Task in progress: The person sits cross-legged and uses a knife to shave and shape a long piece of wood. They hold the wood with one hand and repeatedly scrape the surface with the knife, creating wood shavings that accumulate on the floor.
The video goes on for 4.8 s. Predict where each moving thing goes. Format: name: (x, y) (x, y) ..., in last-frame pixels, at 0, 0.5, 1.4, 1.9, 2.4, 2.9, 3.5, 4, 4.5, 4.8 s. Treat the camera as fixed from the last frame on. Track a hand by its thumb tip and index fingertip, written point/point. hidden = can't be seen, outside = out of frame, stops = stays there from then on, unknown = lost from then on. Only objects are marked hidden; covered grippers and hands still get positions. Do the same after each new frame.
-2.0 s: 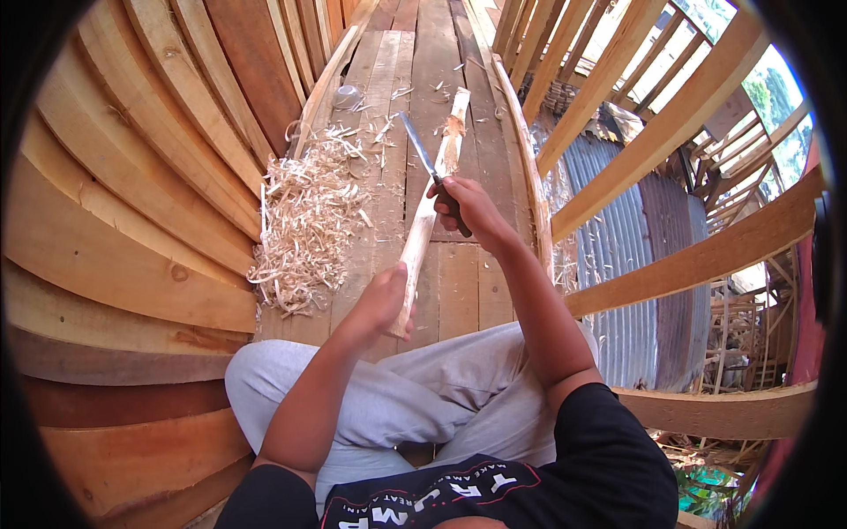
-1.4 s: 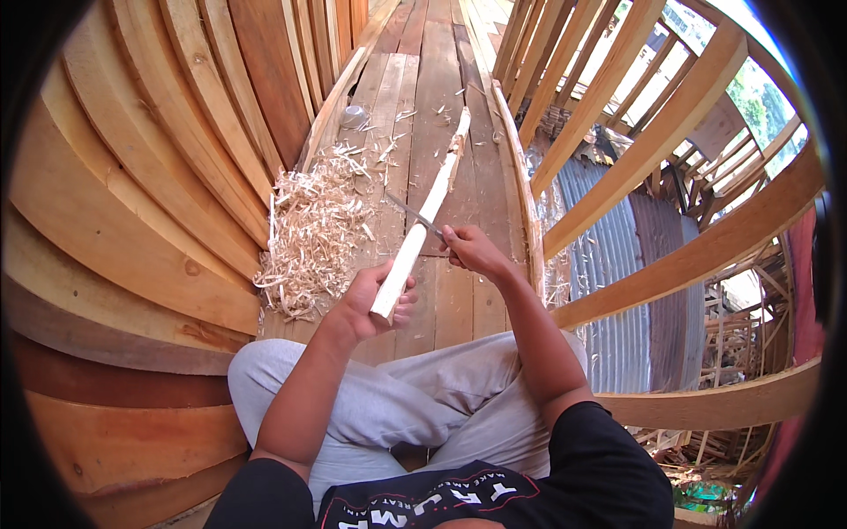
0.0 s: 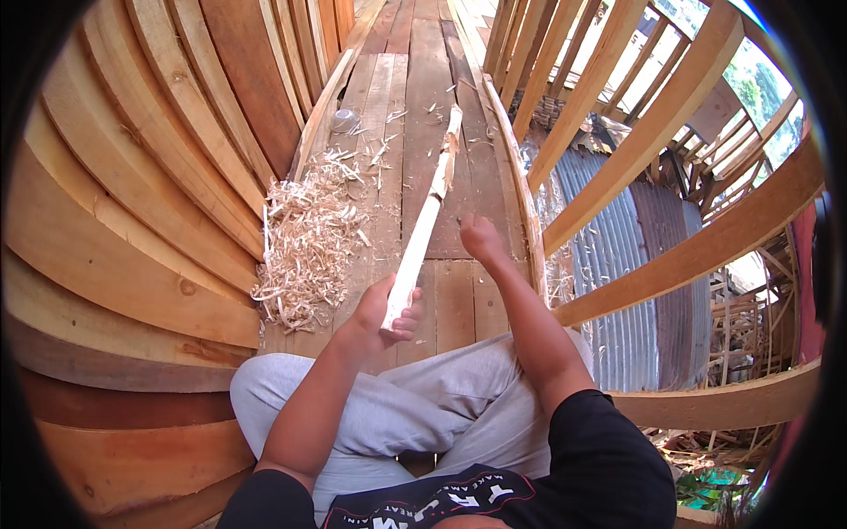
long pale wooden stick: (431, 206) (453, 167) (339, 132) (298, 170) (250, 177) (233, 199) (209, 225) (197, 232) (194, 224) (199, 224)
knife with dark handle: (458, 221) (448, 211) (396, 245) (455, 208) (472, 315) (445, 254) (436, 284) (419, 272) (388, 327) (389, 313)
left hand: (398, 271)/(416, 299) (436, 292)/(426, 306) (357, 143)/(364, 126) (330, 183)/(303, 149) (283, 177)/(253, 147) (277, 184)/(246, 150) (238, 196)/(203, 152) (223, 198)/(187, 160) (222, 195)/(184, 159) (230, 196)/(191, 156)
right hand: (470, 213)/(471, 231) (429, 214)/(440, 228) (416, 265)/(407, 239) (456, 233)/(452, 231) (471, 306)/(463, 302) (460, 279)/(451, 271) (449, 281)/(443, 278) (426, 280)/(421, 276) (398, 315)/(393, 312) (414, 310)/(403, 307)

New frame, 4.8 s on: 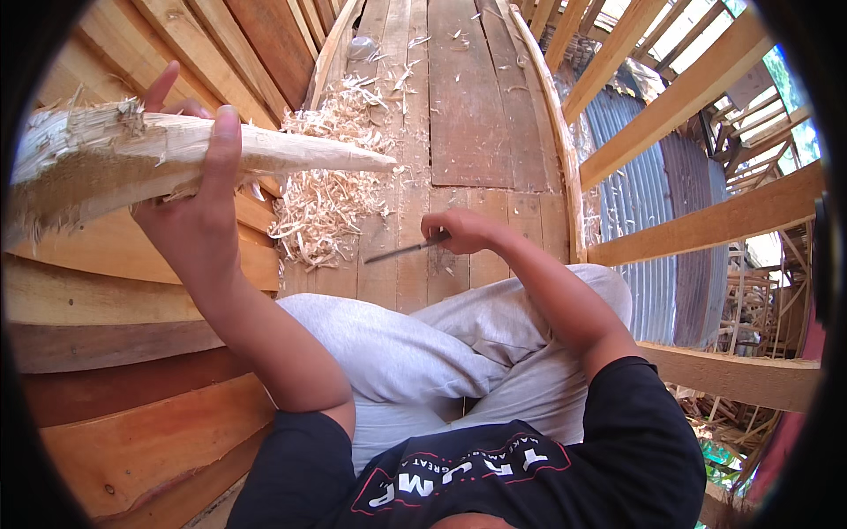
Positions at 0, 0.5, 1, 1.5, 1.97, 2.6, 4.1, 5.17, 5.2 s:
long pale wooden stick: (196, 152) (207, 147) (208, 145) (202, 149) (207, 145) (194, 146) (270, 100) (297, 120) (294, 116)
knife with dark handle: (417, 246) (483, 254) (446, 235) (450, 196) (468, 229) (449, 222) (417, 190) (402, 189) (403, 186)
left hand: (234, 112)/(183, 74) (248, 108)/(198, 68) (250, 106)/(200, 65) (242, 111)/(192, 70) (248, 107)/(197, 67) (231, 112)/(185, 81) (347, 113)/(324, 96) (366, 112)/(339, 99) (365, 112)/(336, 97)
right hand: (444, 243)/(432, 240) (497, 236)/(487, 227) (465, 230)/(458, 219) (467, 205)/(461, 195) (484, 209)/(477, 204) (470, 208)/(460, 202) (429, 200)/(430, 211) (431, 180)/(430, 202) (434, 179)/(432, 203)

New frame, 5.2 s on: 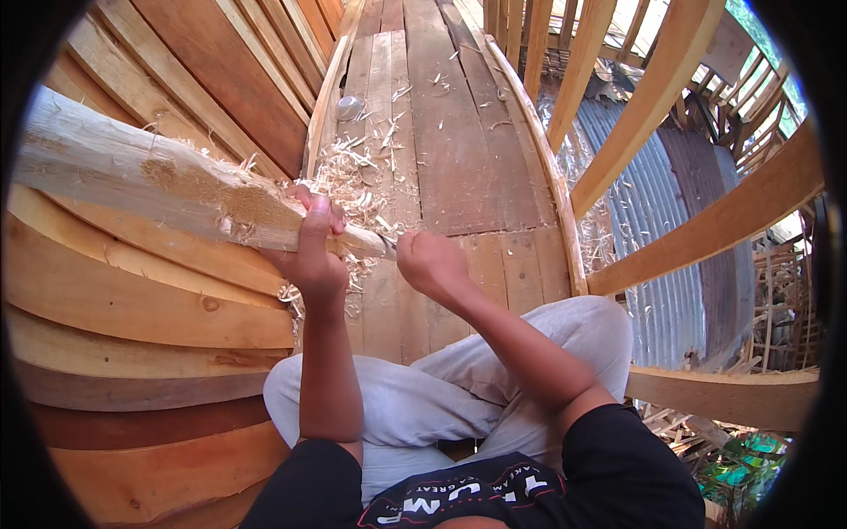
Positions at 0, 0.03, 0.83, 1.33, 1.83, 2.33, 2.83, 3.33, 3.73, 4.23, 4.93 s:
long pale wooden stick: (265, 214) (262, 211) (266, 209) (258, 215) (264, 202) (262, 204) (256, 214) (266, 201) (267, 207) (262, 212) (248, 206)
knife with dark handle: (392, 246) (392, 243) (407, 241) (391, 243) (397, 229) (425, 251) (388, 243) (434, 250) (401, 234) (394, 243) (400, 245)
left hand: (321, 198)/(297, 190) (320, 198)/(295, 188) (314, 200)/(298, 195) (301, 196)/(286, 197) (305, 191)/(292, 191) (308, 188)/(293, 188) (298, 195)/(285, 194) (310, 185)/(293, 184) (310, 188)/(295, 191) (304, 191)/(290, 192) (287, 186)/(275, 192)
right hand: (417, 235)/(422, 254) (419, 234)/(423, 255) (422, 237)/(426, 254) (412, 240)/(417, 253) (420, 235)/(422, 253) (433, 250)/(438, 255) (413, 236)/(419, 253) (434, 249)/(442, 260) (418, 238)/(425, 254) (412, 243)/(416, 256) (409, 237)/(414, 257)

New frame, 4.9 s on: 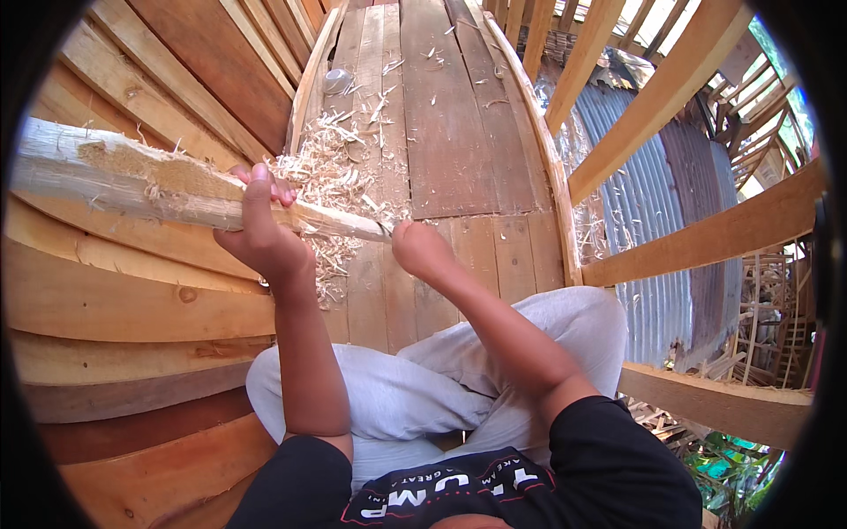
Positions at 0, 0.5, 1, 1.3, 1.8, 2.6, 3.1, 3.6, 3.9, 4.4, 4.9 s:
long pale wooden stick: (218, 196) (218, 203) (226, 185) (216, 192) (214, 187) (233, 190) (243, 188) (233, 186) (236, 198) (222, 199) (215, 200)
knife with dark handle: (386, 229) (372, 226) (408, 226) (367, 217) (363, 215) (390, 226) (414, 232) (418, 232) (362, 215) (394, 224) (384, 231)
left hand: (261, 170)/(248, 178) (264, 172)/(251, 176) (276, 166)/(259, 170) (258, 167)/(244, 173) (263, 162)/(249, 168) (295, 178)/(277, 177) (300, 174)/(283, 171) (294, 172)/(276, 171) (288, 180)/(271, 181) (269, 173)/(258, 178) (263, 173)/(253, 184)
right hand: (396, 221)/(401, 241) (400, 222)/(405, 242) (415, 231)/(424, 243) (390, 222)/(395, 242) (390, 216)/(393, 240) (403, 220)/(411, 240) (412, 230)/(418, 238) (418, 231)/(423, 242) (395, 225)/(402, 242) stops

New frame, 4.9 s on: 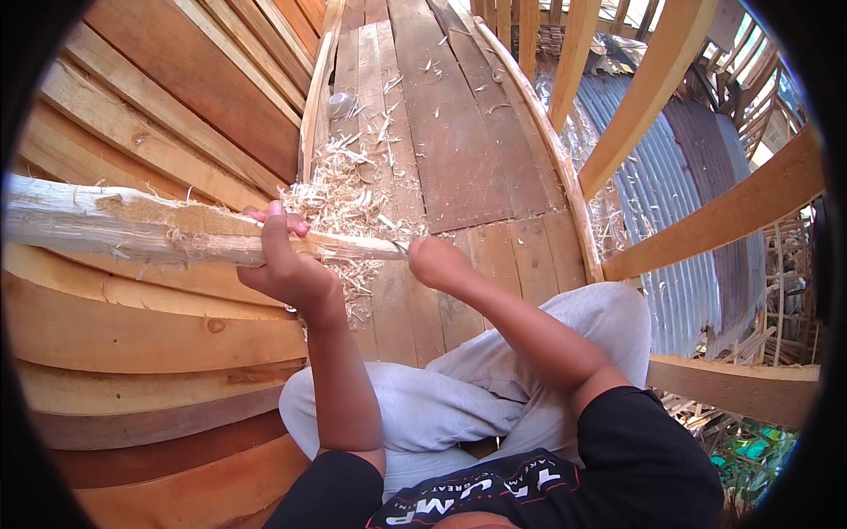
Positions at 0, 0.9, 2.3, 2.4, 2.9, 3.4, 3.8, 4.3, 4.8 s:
knife with dark handle: (402, 249) (400, 244) (389, 240) (401, 243) (415, 240) (414, 240) (374, 237) (431, 254) (403, 240)
left hand: (275, 207)/(267, 218) (263, 208)/(254, 214) (270, 223)/(260, 203) (263, 221)/(254, 210) (262, 207)/(253, 214) (266, 216)/(255, 219) (276, 221)/(259, 220) (260, 214)/(250, 215) (260, 214)/(249, 217)
right hand: (417, 245)/(422, 258) (420, 240)/(423, 257) (404, 248)/(420, 265) (411, 248)/(425, 266) (417, 248)/(433, 264) (417, 250)/(432, 261) (397, 244)/(411, 258) (422, 252)/(435, 262) (413, 246)/(428, 270)

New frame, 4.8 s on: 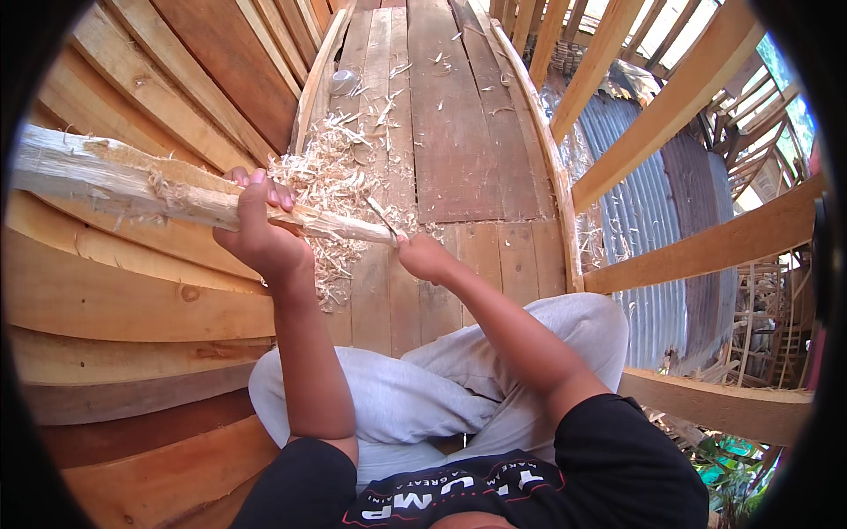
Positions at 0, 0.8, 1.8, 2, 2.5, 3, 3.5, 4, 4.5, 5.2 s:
long pale wooden stick: (217, 201) (227, 195) (254, 193) (243, 201) (239, 201) (261, 205) (245, 200) (251, 198) (243, 203) (253, 195)
knife with dark handle: (389, 227) (400, 228) (396, 225) (395, 232) (396, 236) (402, 240) (402, 240) (410, 239) (409, 246) (417, 249)
left hand: (260, 178)/(247, 180) (266, 176)/(256, 178) (311, 196)/(292, 177) (296, 194)/(273, 177) (292, 195)/(268, 173) (314, 194)/(289, 174) (297, 192)/(278, 181) (301, 192)/(278, 175) (297, 194)/(276, 176) (306, 188)/(282, 170)
right hand: (399, 235)/(410, 260) (401, 235)/(416, 250) (405, 237)/(416, 252) (410, 244)/(421, 263) (405, 239)/(416, 252) (412, 245)/(420, 255) (412, 247)/(421, 258) (417, 255)/(420, 255) (419, 252)/(426, 259) (425, 263)/(431, 261)

